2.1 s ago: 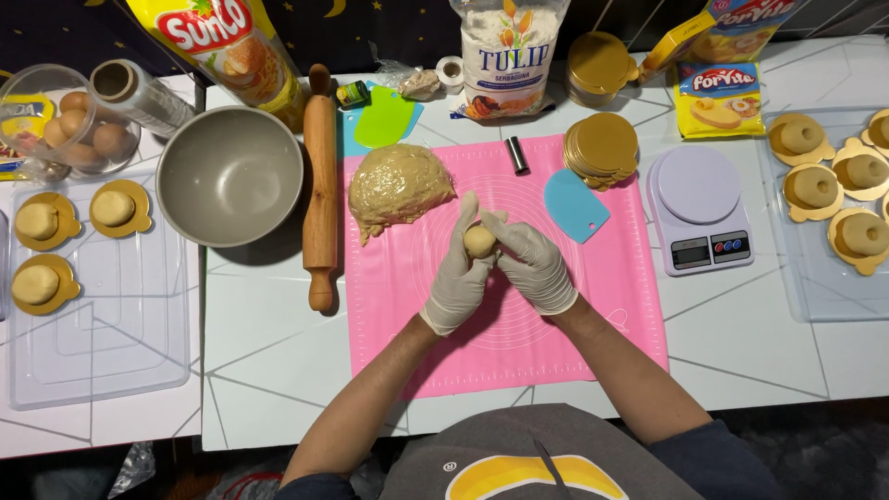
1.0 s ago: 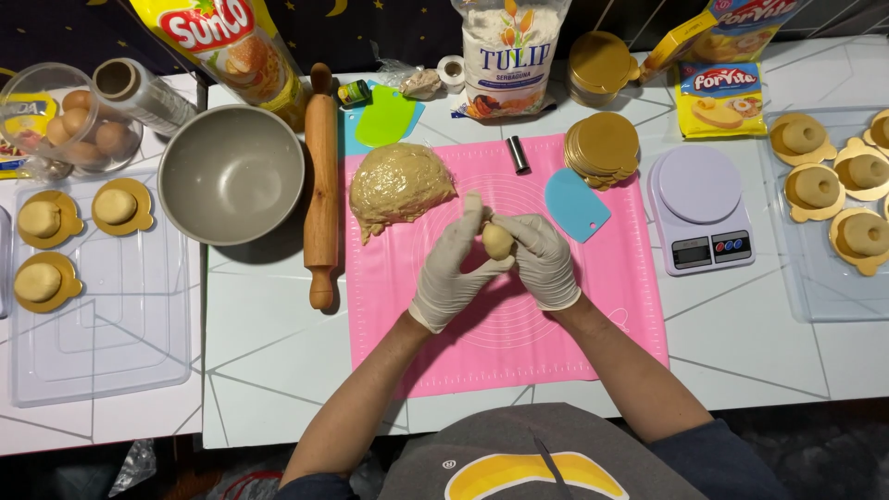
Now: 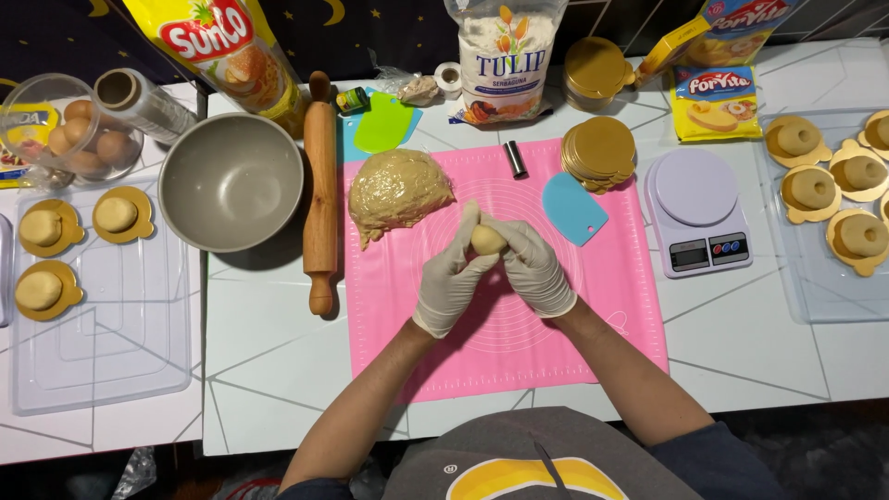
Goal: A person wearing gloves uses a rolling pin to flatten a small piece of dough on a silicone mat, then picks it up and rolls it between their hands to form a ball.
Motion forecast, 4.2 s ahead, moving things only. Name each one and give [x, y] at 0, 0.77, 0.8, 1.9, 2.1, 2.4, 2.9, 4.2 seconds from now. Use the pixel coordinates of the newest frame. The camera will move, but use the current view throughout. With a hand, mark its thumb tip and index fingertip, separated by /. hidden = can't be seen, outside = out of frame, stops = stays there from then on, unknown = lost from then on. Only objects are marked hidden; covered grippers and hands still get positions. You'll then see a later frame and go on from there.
small dough ball: [486, 239] [488, 240] [484, 243] [457, 234] [460, 237] [466, 237] [476, 239] [467, 238]
left hand: [493, 260]/[470, 212] [517, 265]/[448, 199] [517, 267]/[445, 199] [484, 227]/[471, 210] [494, 233]/[485, 211] [490, 237]/[482, 212] [489, 248]/[463, 200] [498, 252]/[456, 197]
right hand: [499, 242]/[488, 222] [479, 265]/[476, 220] [481, 265]/[478, 220] [533, 192]/[518, 170] [516, 219]/[501, 202] [513, 226]/[502, 200] [483, 260]/[480, 213] [483, 250]/[484, 205]

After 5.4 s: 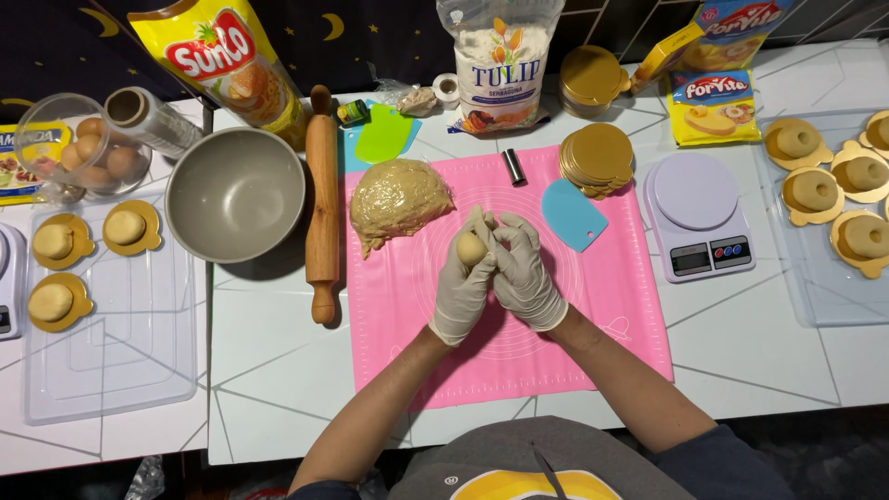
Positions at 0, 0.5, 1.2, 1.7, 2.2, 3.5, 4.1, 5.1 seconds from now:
small dough ball: [471, 249] [477, 263] [456, 251] [481, 250] [489, 246] [474, 244] [501, 238] [460, 244]
left hand: [498, 250]/[473, 212] [513, 285]/[473, 200] [488, 245]/[447, 211] [501, 265]/[458, 205] [472, 235]/[479, 216] [451, 195]/[433, 153] [471, 209]/[479, 152] [411, 200]/[396, 128]
right hand: [490, 252]/[481, 231] [476, 285]/[477, 247] [488, 255]/[494, 258] [476, 269]/[479, 220] [483, 256]/[486, 225] [467, 244]/[460, 197] [493, 239]/[477, 161] [466, 235]/[459, 172]

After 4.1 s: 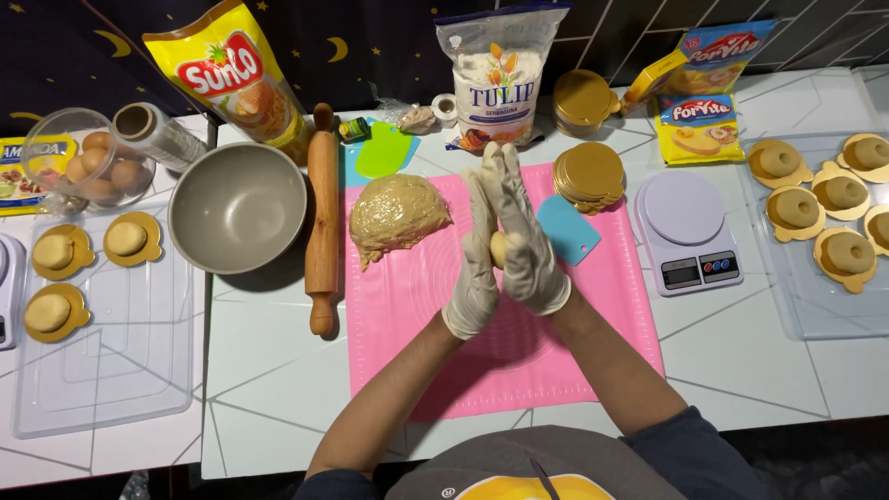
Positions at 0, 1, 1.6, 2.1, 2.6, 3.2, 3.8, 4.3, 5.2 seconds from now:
small dough ball: [499, 249] [460, 254] [493, 249] [474, 247] [465, 245] [496, 242] [470, 242] [467, 248] [483, 257]
left hand: [471, 220]/[478, 167] [413, 211]/[399, 144] [469, 231]/[467, 166] [433, 242]/[432, 158] [455, 206]/[410, 156] [436, 221]/[430, 151] [429, 227]/[415, 154] [441, 240]/[442, 160] [444, 230]/[437, 160]
right hand: [491, 249]/[476, 176] [466, 245]/[458, 185] [465, 239]/[457, 192] [463, 256]/[442, 197] [449, 259]/[443, 204] [500, 207]/[483, 154] [462, 241]/[450, 180] [471, 263]/[446, 201] [490, 278]/[468, 199]

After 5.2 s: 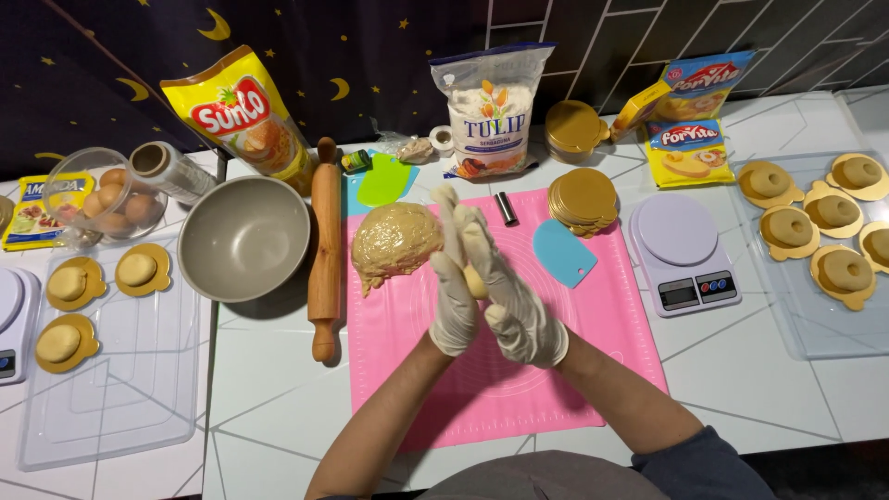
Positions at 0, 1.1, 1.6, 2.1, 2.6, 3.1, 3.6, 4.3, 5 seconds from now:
small dough ball: [475, 281] [493, 276] [487, 272] [460, 253] [464, 256] [469, 260] [475, 265] [446, 267] [489, 255]
left hand: [437, 255]/[431, 190] [481, 258]/[461, 209] [485, 255]/[450, 196] [419, 209]/[431, 162] [424, 241]/[411, 184] [438, 252]/[413, 179] [445, 265]/[429, 185] [397, 221]/[400, 170] [451, 262]/[457, 189]
right hand: [482, 301]/[461, 225] [468, 258]/[447, 214] [471, 233]/[456, 191] [460, 252]/[446, 197] [448, 281]/[429, 215] [453, 308]/[437, 225] [452, 285]/[430, 222] [469, 270]/[438, 214] [504, 243]/[472, 189]

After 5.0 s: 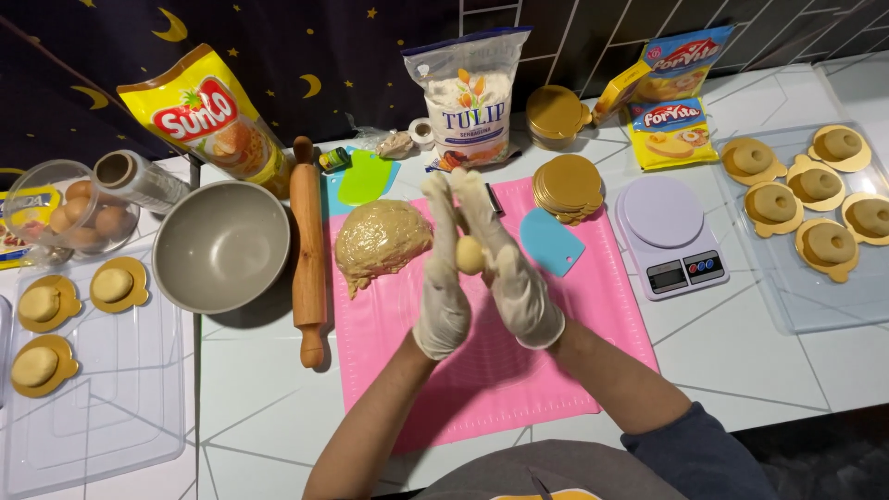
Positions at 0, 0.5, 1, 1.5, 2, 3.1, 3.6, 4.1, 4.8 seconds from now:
small dough ball: [469, 254] [483, 264] [480, 265] [476, 266] [473, 267] [434, 280] [431, 278] [433, 283] hidden
left hand: [430, 263]/[433, 186] [462, 277]/[437, 195] [483, 302]/[456, 211] [472, 314]/[451, 217] [473, 274]/[442, 195] [410, 273]/[406, 210] [385, 270]/[366, 192] [394, 241]/[363, 183] [466, 313]/[447, 233]
right hand: [482, 242]/[448, 186] [476, 240]/[455, 187] [474, 248]/[451, 212] [441, 288]/[407, 222] [472, 233]/[447, 179] [435, 294]/[414, 230] [426, 294]/[407, 229] [441, 306]/[410, 238] [469, 233]/[442, 193]

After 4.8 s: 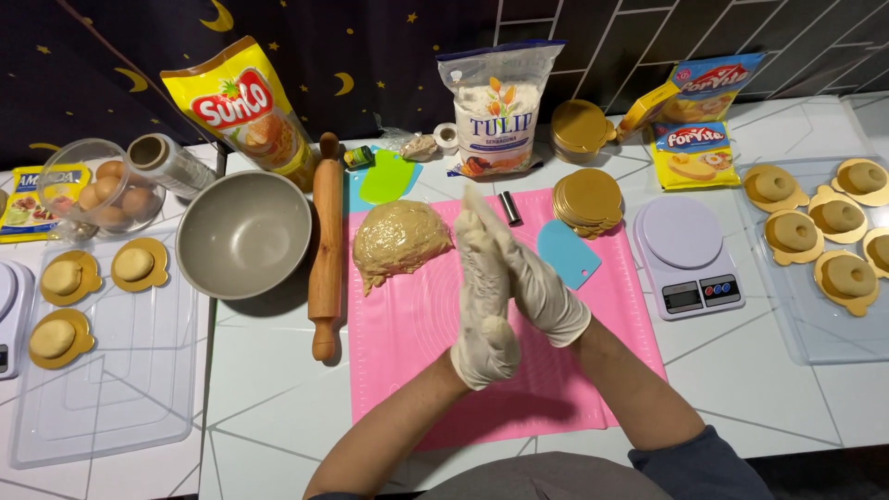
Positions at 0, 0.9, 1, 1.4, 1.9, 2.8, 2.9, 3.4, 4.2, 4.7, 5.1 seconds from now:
small dough ball: hidden hidden [478, 290] [488, 281] [475, 289] [471, 285] [459, 281] [465, 280] [460, 268] [511, 235] [491, 245]
left hand: [487, 314]/[473, 235] [481, 311]/[453, 228] [455, 311]/[436, 219] [471, 268]/[433, 201] [450, 313]/[440, 224] [446, 286]/[434, 205] [436, 246]/[419, 188] [468, 282]/[435, 206] [412, 219]/[439, 189] [487, 232]/[465, 179] [521, 266]/[484, 197]
right hand: [495, 237]/[468, 197] [496, 244]/[467, 195] [462, 274]/[440, 226] [475, 248]/[454, 200] [471, 265]/[451, 207] [466, 270]/[449, 211] [458, 296]/[439, 226] [470, 300]/[446, 228] [452, 297]/[442, 229] [496, 250]/[483, 219] [503, 231]/[484, 228]

